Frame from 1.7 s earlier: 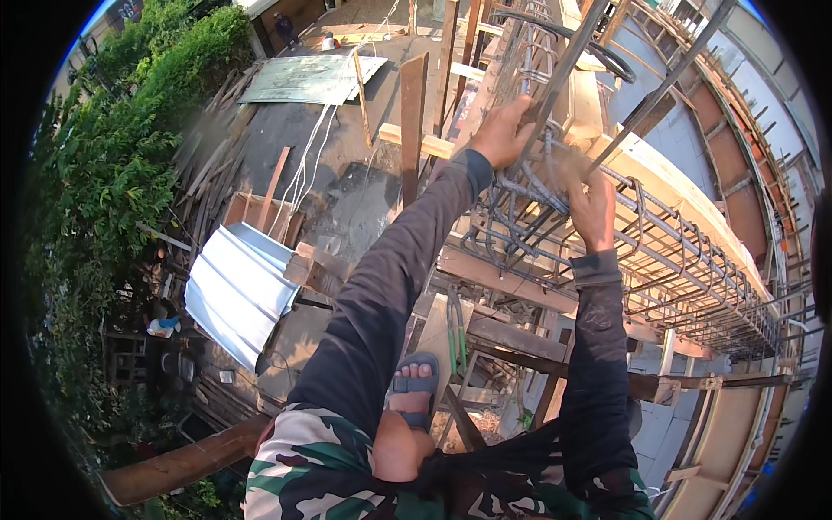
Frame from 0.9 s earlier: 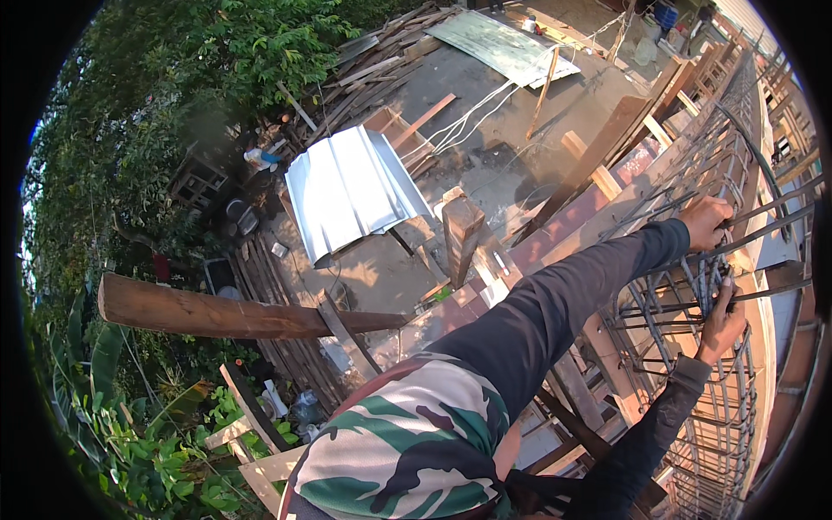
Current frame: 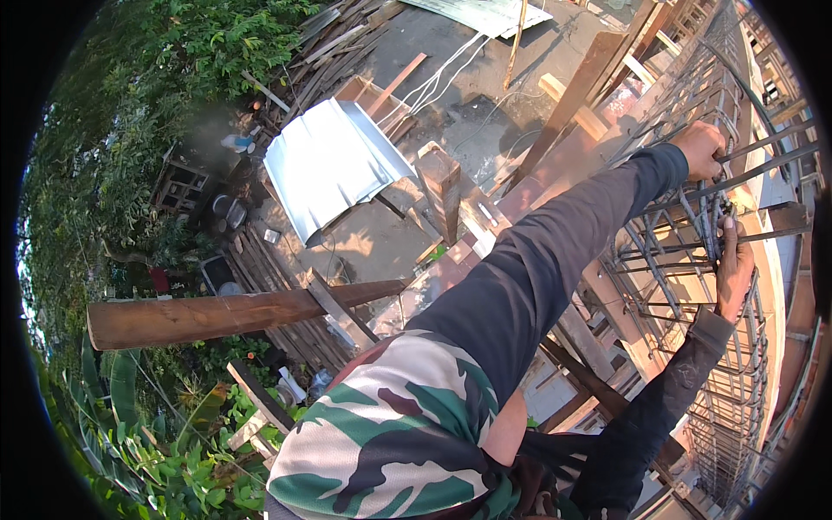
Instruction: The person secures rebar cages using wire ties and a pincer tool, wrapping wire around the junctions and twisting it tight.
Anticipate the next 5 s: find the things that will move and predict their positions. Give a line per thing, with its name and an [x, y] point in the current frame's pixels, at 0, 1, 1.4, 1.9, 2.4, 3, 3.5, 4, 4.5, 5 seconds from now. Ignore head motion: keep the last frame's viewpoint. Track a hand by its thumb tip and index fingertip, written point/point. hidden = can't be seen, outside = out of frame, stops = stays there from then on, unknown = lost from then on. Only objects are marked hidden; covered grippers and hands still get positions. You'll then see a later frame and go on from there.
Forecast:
left hand: [715, 168]/[714, 156] [712, 160]/[714, 149] [720, 164]/[714, 149] [708, 164]/[707, 152] [703, 159]/[703, 147] [704, 161]/[708, 145] [708, 165]/[711, 149] [705, 162]/[706, 141] stops
right hand: [728, 216]/[719, 220] [721, 227]/[724, 222] stops

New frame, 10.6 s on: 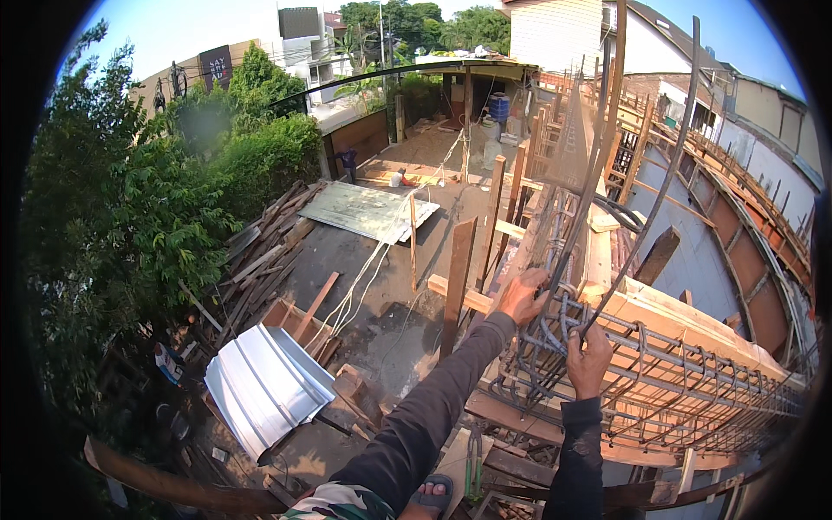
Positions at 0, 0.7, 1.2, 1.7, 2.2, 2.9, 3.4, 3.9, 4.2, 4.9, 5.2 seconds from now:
left hand: [545, 296]/[547, 279] [552, 295]/[549, 280] [548, 294]/[550, 278] [550, 296]/[548, 281] [549, 292]/[549, 278] [563, 292]/[558, 280] [551, 292]/[550, 275] stops
right hand: [577, 336]/[580, 332] [582, 335]/[584, 331] [583, 335]/[582, 333] [579, 337]/[580, 335] [580, 335]/[581, 331] [597, 329]/[594, 324] [583, 334]/[583, 331] [580, 338]/[583, 337] [577, 339]/[581, 339] [580, 337]/[583, 334] [575, 337]/[603, 315]

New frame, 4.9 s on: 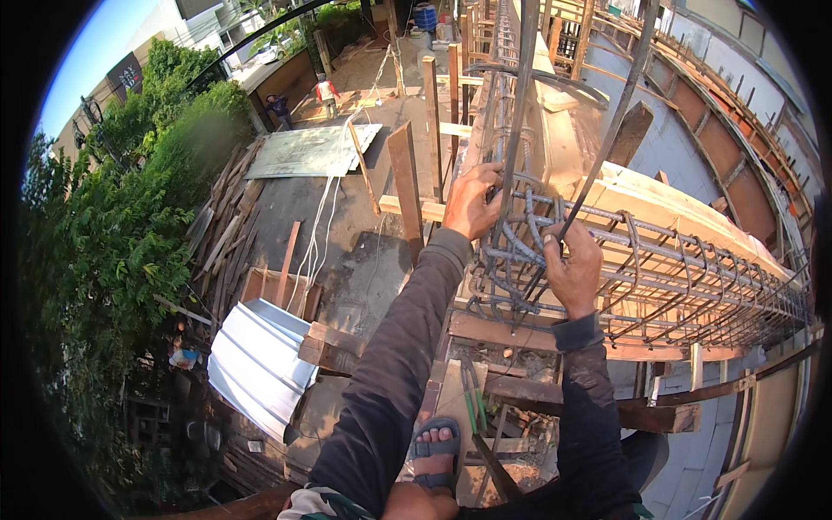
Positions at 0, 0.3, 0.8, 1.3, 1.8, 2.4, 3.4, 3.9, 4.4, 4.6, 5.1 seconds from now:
white cigarette with a red band: hidden hidden hidden hidden hidden [393, 355] [393, 355] [393, 355] [393, 355] [412, 336] [504, 446]
left hand: [505, 191]/[495, 183] [498, 191]/[485, 188] [499, 191]/[492, 185] [503, 191]/[492, 184] [501, 194]/[493, 182] [489, 394]/[512, 372] [474, 508]/[472, 500] [383, 368]/[389, 359] [385, 360]/[383, 358] [408, 345]/[406, 341] [497, 418]/[482, 423]
right hand: [552, 237]/[554, 233] [545, 240]/[576, 208] [552, 286]/[638, 232] [645, 292]/[689, 279] [577, 296]/[611, 266] [588, 329]/[578, 331] [647, 356]/[637, 352] [495, 384]/[499, 391] [475, 397]/[486, 395] [466, 402]/[482, 395] [460, 412]/[480, 396]

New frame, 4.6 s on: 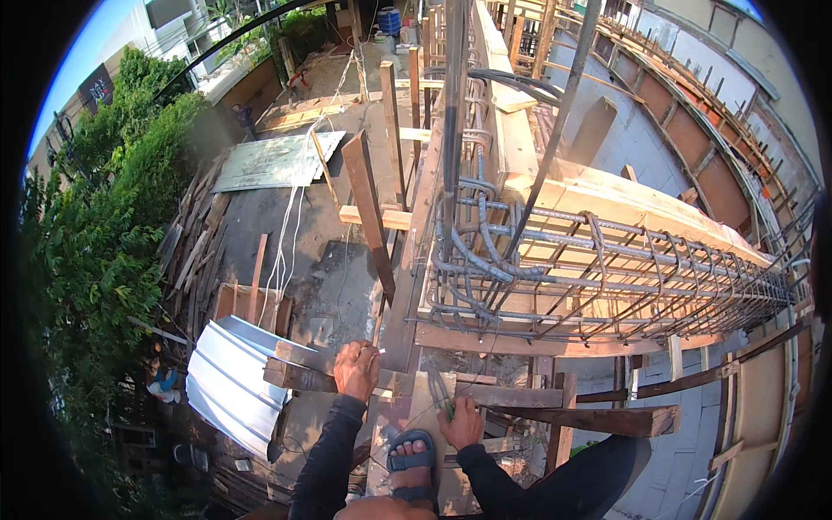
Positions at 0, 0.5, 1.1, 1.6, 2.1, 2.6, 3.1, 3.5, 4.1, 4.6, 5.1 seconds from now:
white cigarette with a red band: [380, 350] [461, 474] [441, 501] [437, 508] [363, 317] [363, 338] [362, 358] [362, 373] hidden hidden hidden
left hand: [377, 359]/[374, 354] [454, 444]/[435, 452] [466, 516]/outside outside [365, 329]/[364, 311] [365, 373]/[372, 366] [363, 374]/[373, 370] [377, 326]/[368, 289] [518, 63]/outside [504, 75]/outside [489, 74]/[506, 3]
right hand: [441, 412]/[457, 404] [436, 422]/[455, 405] [439, 420]/[457, 402] [440, 420]/[456, 403] [439, 419]/[456, 402] [440, 418]/[457, 401] [458, 415]/[467, 403] [529, 376]/[524, 380] [536, 62]/[534, 4] [555, 49]/[540, 4] [554, 52]/[537, 3]

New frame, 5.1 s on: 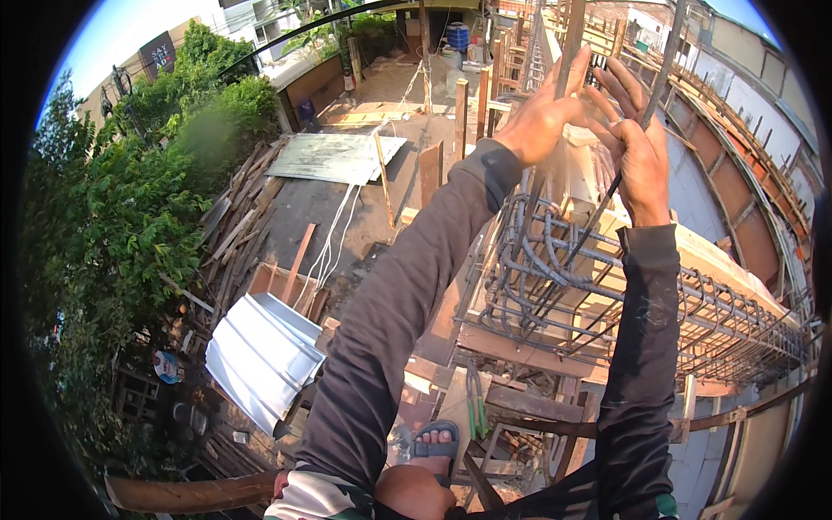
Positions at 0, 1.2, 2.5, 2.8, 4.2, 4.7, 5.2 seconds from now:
left hand: [573, 114]/[590, 58] [574, 108]/[583, 55] outside/[626, 2] outside [481, 457]/[499, 441] [395, 448]/[399, 450] [376, 470]/[373, 472]
right hand: [622, 105]/[613, 62] [616, 111]/[608, 62] [621, 9]/outside [578, 8]/[570, 10] unknown

